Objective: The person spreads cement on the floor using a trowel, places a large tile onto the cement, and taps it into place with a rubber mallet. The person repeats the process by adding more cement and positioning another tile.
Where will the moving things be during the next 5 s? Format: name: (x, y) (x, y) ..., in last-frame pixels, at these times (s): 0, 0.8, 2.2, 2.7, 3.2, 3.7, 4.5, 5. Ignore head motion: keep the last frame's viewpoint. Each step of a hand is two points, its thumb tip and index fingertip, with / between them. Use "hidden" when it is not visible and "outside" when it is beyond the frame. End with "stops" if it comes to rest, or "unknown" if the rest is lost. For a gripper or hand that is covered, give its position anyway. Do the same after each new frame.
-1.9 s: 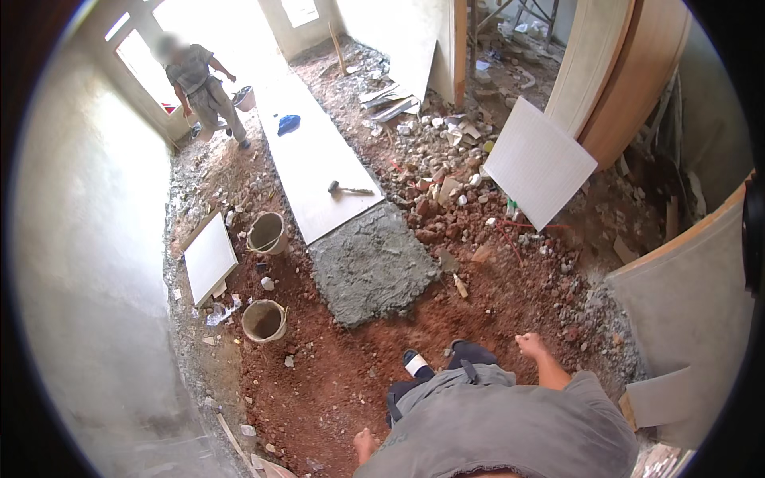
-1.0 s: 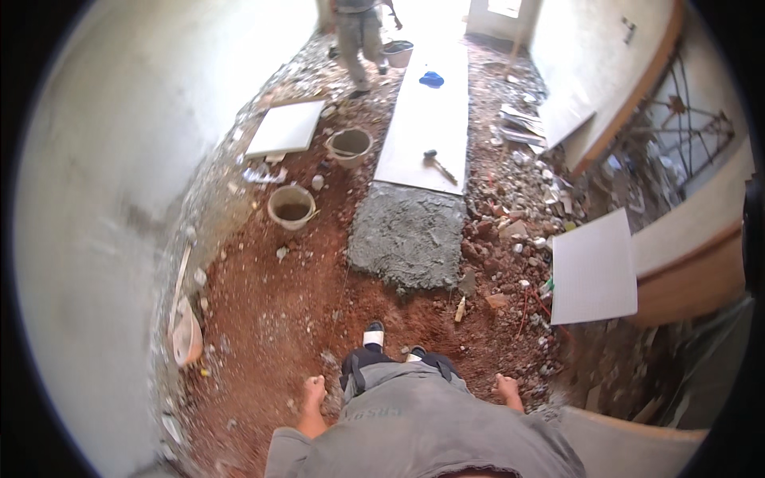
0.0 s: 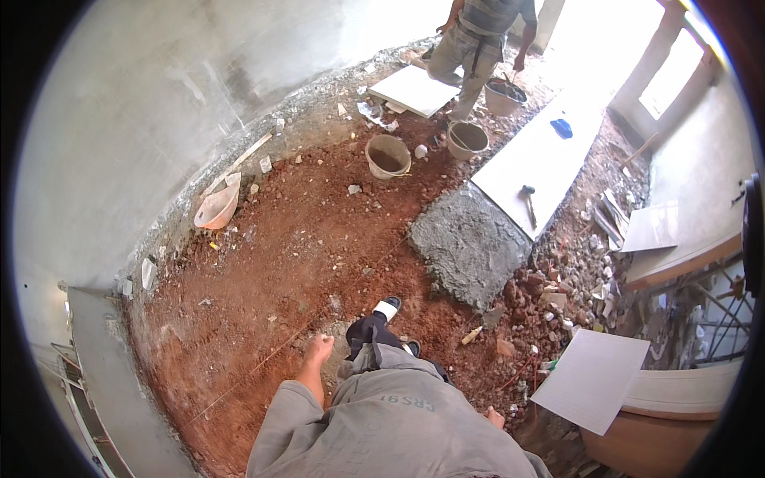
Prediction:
left hand: (333, 337)/(325, 340) (334, 343)/(328, 347) (323, 338)/(319, 342) (319, 313)/(315, 318) (327, 273)/(322, 277) (368, 312)/(358, 308) (352, 250)/(345, 242) (347, 235)/(337, 226)
right hand: (490, 406)/(485, 413) (495, 402)/(489, 408) (484, 408)/(476, 415) (465, 411)/(458, 417) (448, 370)/(439, 381) (469, 344)/(467, 354) (471, 352)/(479, 356) (487, 341)/(491, 342)

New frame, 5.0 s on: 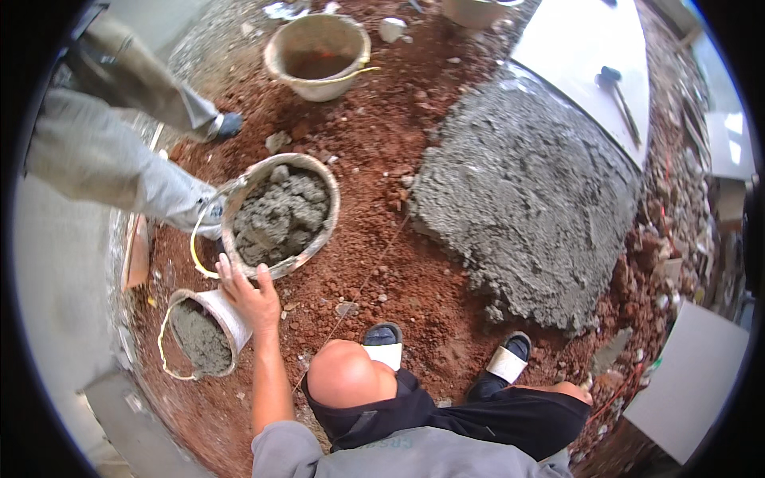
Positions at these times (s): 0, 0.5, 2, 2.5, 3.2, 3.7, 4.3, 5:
trowel with wooden handle: (605, 360) (367, 201) (616, 191) (574, 177) (580, 144) (607, 167) (625, 191) (626, 193)
left hand: (260, 268)/(231, 257) (276, 270)/(243, 265) (381, 129)/(358, 118) (385, 139)/(365, 126) (383, 142)/(365, 128) unknown
right hand: (582, 371)/(588, 369) (409, 228)/(422, 215) (610, 227)/(620, 219) (574, 185)/(566, 189) (581, 164)/(584, 165) (610, 188)/(615, 187) (624, 202)/(628, 207) (629, 203)/(628, 214)

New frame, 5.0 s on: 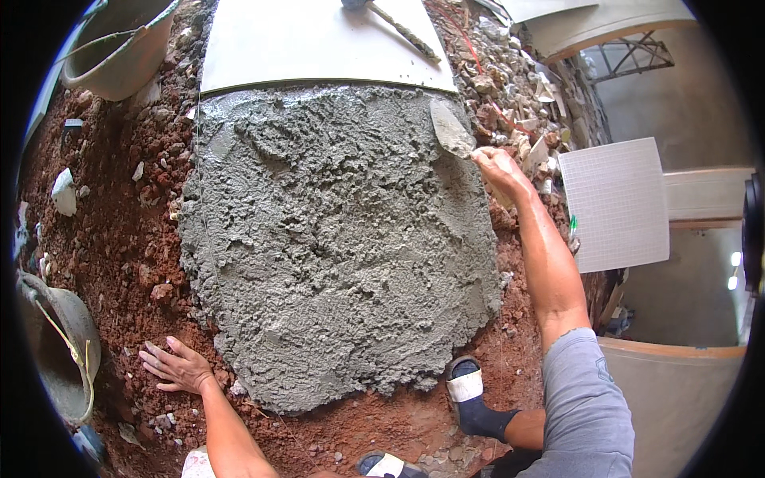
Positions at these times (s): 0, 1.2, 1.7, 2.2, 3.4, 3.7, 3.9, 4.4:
trowel with wooden handle: (461, 143) (472, 145) (482, 148) (474, 157) (283, 178) (319, 207) (237, 179) (281, 135)
right hand: (473, 154)/(475, 162) (478, 149)/(481, 159) (488, 144)/(486, 159) (482, 155)/(477, 167) (308, 177)/(320, 182) (333, 222)/(336, 231) (233, 191)/(241, 199) (310, 152)/(321, 137)

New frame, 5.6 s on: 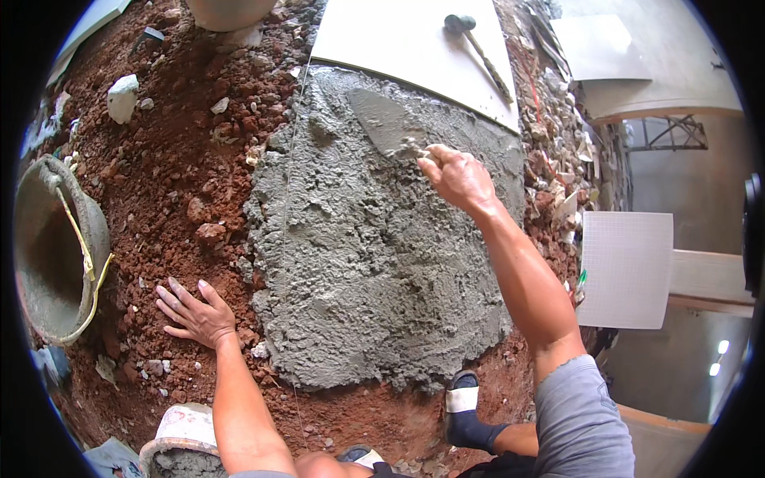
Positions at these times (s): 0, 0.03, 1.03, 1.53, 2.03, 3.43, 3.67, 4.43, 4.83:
trowel with wooden handle: (403, 139) (411, 133) (387, 125) (358, 172) (508, 226) (517, 229) (521, 219) (516, 257) (495, 221)
right hand: (426, 163)/(431, 161) (432, 161)/(437, 157) (416, 139)/(419, 153) (390, 205)/(395, 197) (509, 239)/(513, 235) (535, 235)/(535, 238) (542, 227)/(541, 231) (529, 265)/(531, 262) (514, 229)/(511, 231)

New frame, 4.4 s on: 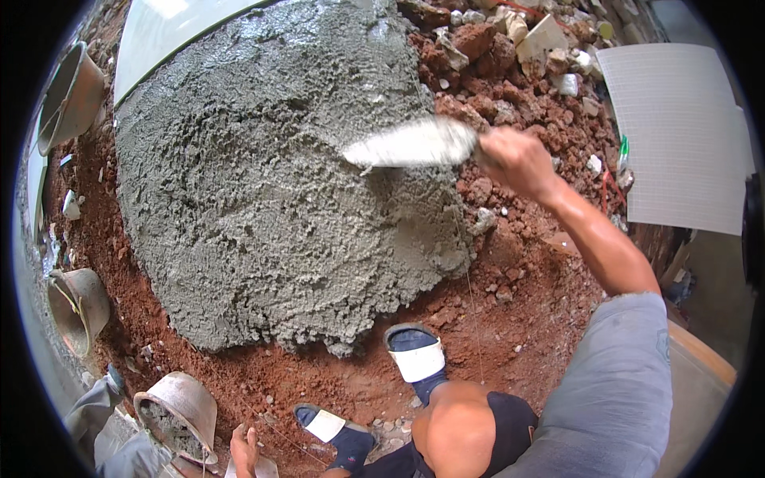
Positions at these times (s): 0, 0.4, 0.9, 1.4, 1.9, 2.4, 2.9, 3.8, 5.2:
trowel with wooden handle: (445, 142) (367, 103) (462, 154) (483, 243) (453, 120) (462, 76) (495, 292) (325, 330) (240, 337)
left hand: (252, 431)/(243, 427) (231, 417)/(224, 412) (238, 416)/(230, 411) (239, 416)/(232, 410) (231, 417)/(224, 412) (230, 419)/(223, 415) (230, 416)/(225, 412) (243, 418)/(234, 407) (254, 426)/(251, 418)
right hand: (475, 148)/(477, 143) (412, 101)/(416, 105) (490, 185)/(494, 172) (512, 263)/(519, 265) (484, 137)/(501, 142) (482, 81)/(502, 101) (518, 293)/(533, 297) (344, 338)/(361, 336) (247, 348)/(268, 341)

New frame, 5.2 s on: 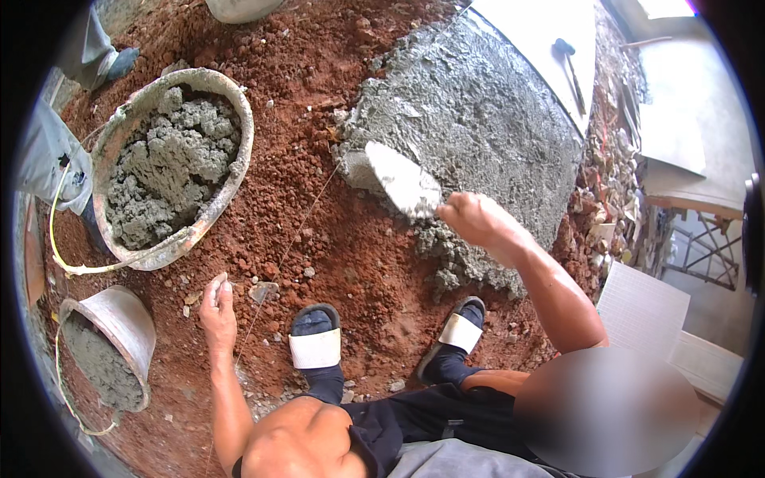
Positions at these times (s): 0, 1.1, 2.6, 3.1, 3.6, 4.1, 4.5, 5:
trowel with wooden handle: (421, 196) (474, 217) (410, 307) (410, 307) hidden hidden hidden hidden
large white tile with grid-patterned back: (641, 315) (641, 315) (641, 315) (641, 315) (637, 339) (630, 336) (622, 335) (620, 336)
left hand: (225, 284)/(223, 274) (244, 241)/(252, 231) (239, 211)/(293, 195) (445, 221)/(416, 189) (583, 208)/(566, 190) (577, 192)/(562, 177) (557, 195)/(542, 179) (546, 210)/(530, 191)
right hand: (443, 207)/(452, 221) (469, 238)/(467, 248) (345, 247)/(356, 230) (607, 302)/(608, 303) (639, 393)/(643, 396) (644, 400)/(647, 400) stops

